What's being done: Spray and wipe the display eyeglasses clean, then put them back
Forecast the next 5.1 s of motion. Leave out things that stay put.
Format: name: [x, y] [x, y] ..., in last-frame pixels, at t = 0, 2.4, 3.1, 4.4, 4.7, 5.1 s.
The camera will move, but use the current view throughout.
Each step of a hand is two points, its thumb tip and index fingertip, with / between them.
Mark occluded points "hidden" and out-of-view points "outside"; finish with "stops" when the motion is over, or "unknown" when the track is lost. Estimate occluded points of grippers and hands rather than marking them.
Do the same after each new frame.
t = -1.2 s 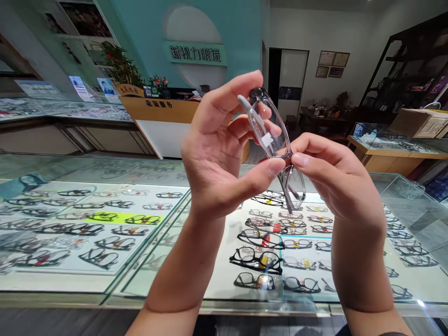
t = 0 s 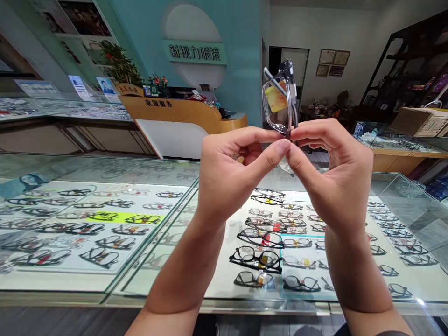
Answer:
clear gray-framed eyeglasses: [283, 117] [268, 193] [269, 195] [288, 202] [289, 201] [285, 197]
left hand: [295, 140]/[283, 143] [260, 195]/[262, 197] [267, 200]/[267, 202] [286, 210]/[272, 189] [286, 209]/[272, 190] [280, 203]/[270, 179]
right hand: [285, 145]/[287, 145] [276, 214]/[308, 234] [294, 176]/[306, 196] [282, 191]/[296, 204] [283, 193]/[297, 204] [282, 185]/[296, 200]

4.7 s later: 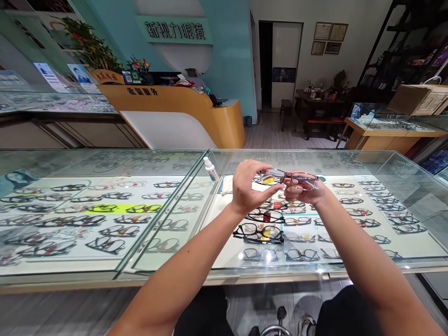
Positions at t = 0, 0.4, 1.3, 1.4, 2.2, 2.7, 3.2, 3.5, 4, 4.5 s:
clear gray-framed eyeglasses: [287, 178] [285, 176] [276, 167] [276, 167] [269, 177] hidden hidden hidden [264, 177] [264, 177]
black-framed eyeglasses with yellow tag: [271, 183] [271, 183] [271, 183] [271, 183] [271, 183] [269, 173] [271, 168] stops
left hand: [284, 185]/[270, 169] [279, 180]/[267, 158] [277, 170]/[274, 169] [273, 169]/[272, 169] [261, 192]/[265, 193] [264, 175]/[264, 173] [271, 168]/[268, 171] stops
right hand: [281, 172]/[295, 182] [279, 164]/[295, 178] [276, 167]/[282, 177] [277, 167]/[282, 177] [279, 183]/[281, 185] [279, 172]/[279, 173] [273, 171]/[276, 170] [276, 169]/[278, 174] [288, 160]/[294, 150] [286, 170]/[288, 156]

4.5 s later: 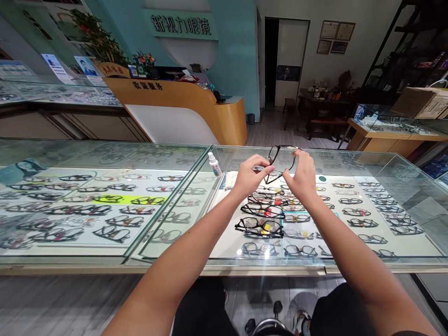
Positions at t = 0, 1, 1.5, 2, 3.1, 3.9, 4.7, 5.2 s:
black-framed eyeglasses with yellow tag: [276, 164] [287, 157] [289, 156] [289, 156] [272, 166] [279, 163] [273, 166] [278, 165]
small white spray bottle: [214, 164] [214, 164] hidden hidden [255, 167] [260, 169] [245, 156] [218, 155]
left hand: [276, 166]/[270, 169] [271, 163]/[268, 155] [222, 154]/[198, 140] unknown
right hand: [288, 169]/[290, 154] [269, 171]/[270, 163] [273, 169]/[272, 160] [274, 168]/[271, 160] [263, 181]/[258, 176] [272, 169]/[264, 165] [267, 176]/[260, 172] [279, 167]/[266, 173]

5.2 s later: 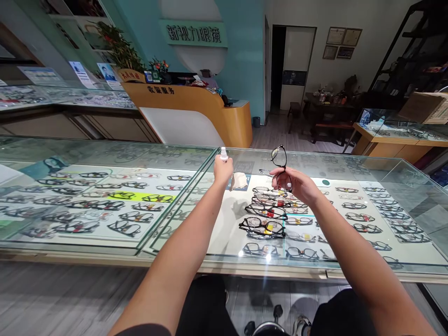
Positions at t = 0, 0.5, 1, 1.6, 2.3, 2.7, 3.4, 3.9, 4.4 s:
beige cleaning cloth: [239, 180] [239, 180] [239, 180] [243, 182] [262, 176] [267, 185] [270, 176] [278, 180] [283, 180]
left hand: [229, 160]/[227, 158] [226, 165]/[223, 159] [232, 153]/[231, 149] [243, 185]/[242, 176] [267, 168]/[268, 170] [274, 181]/[273, 180] [276, 165]/[267, 169] [283, 171]/[274, 173] [286, 175]/[278, 184]
right hand: [282, 169]/[270, 175] [283, 166]/[270, 173] [283, 166]/[271, 174] [281, 167]/[270, 177] [285, 163]/[275, 172] [285, 163]/[274, 172] [284, 163]/[273, 167] [281, 164]/[274, 170] [284, 163]/[274, 164]

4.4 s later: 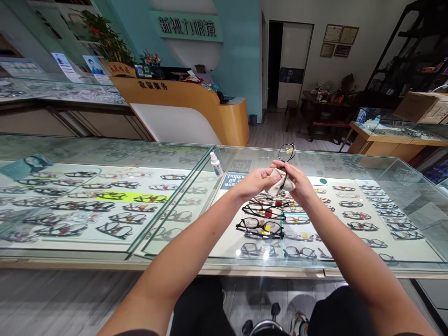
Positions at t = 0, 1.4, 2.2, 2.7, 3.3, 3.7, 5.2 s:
black-framed eyeglasses with yellow tag: [285, 164] [284, 163] [285, 163] [285, 162] [284, 161] [280, 169] [272, 172]
beige cleaning cloth: [281, 181] [277, 178] [280, 181] [281, 178] [279, 177] [265, 167] [267, 169]
left hand: [284, 175]/[275, 183] [288, 173]/[283, 172] [291, 177]/[285, 175] [289, 178]/[287, 174] [280, 167]/[283, 171] [261, 153]/[266, 169] [270, 157]/[267, 168]
right hand: [282, 162]/[272, 163] [282, 161]/[266, 164] [284, 159]/[269, 165] [284, 160]/[274, 165] [281, 162]/[273, 168] [279, 166]/[275, 174] [270, 174]/[272, 186]

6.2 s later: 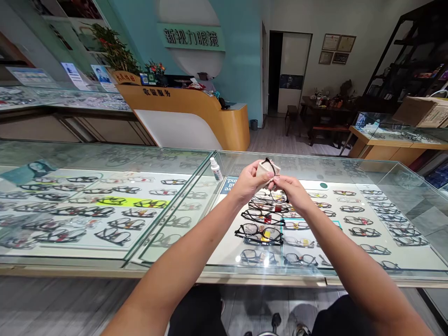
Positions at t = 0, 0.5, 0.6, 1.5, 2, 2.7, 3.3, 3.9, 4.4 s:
black-framed eyeglasses with yellow tag: [272, 177] [277, 172] [284, 170] [280, 172] [277, 175] [299, 103] [304, 113] [302, 116] [309, 122]
beige cleaning cloth: [268, 171] [258, 167] [248, 166] [224, 186] [224, 186] hidden hidden hidden hidden
left hand: [277, 172]/[272, 169] [253, 149]/[255, 160] [248, 149]/[248, 157] [269, 174]/[265, 151] [274, 177]/[269, 159] [292, 116]/[252, 88] [282, 124]/[257, 97] [275, 122]/[260, 99] [278, 127]/[265, 108]
right hand: [271, 175]/[269, 189] [277, 170]/[274, 183] [282, 166]/[279, 178] [283, 172]/[282, 185] [282, 174]/[280, 183] [318, 121]/[336, 99] [327, 129]/[351, 98] [320, 136]/[344, 103] [320, 143]/[348, 106]

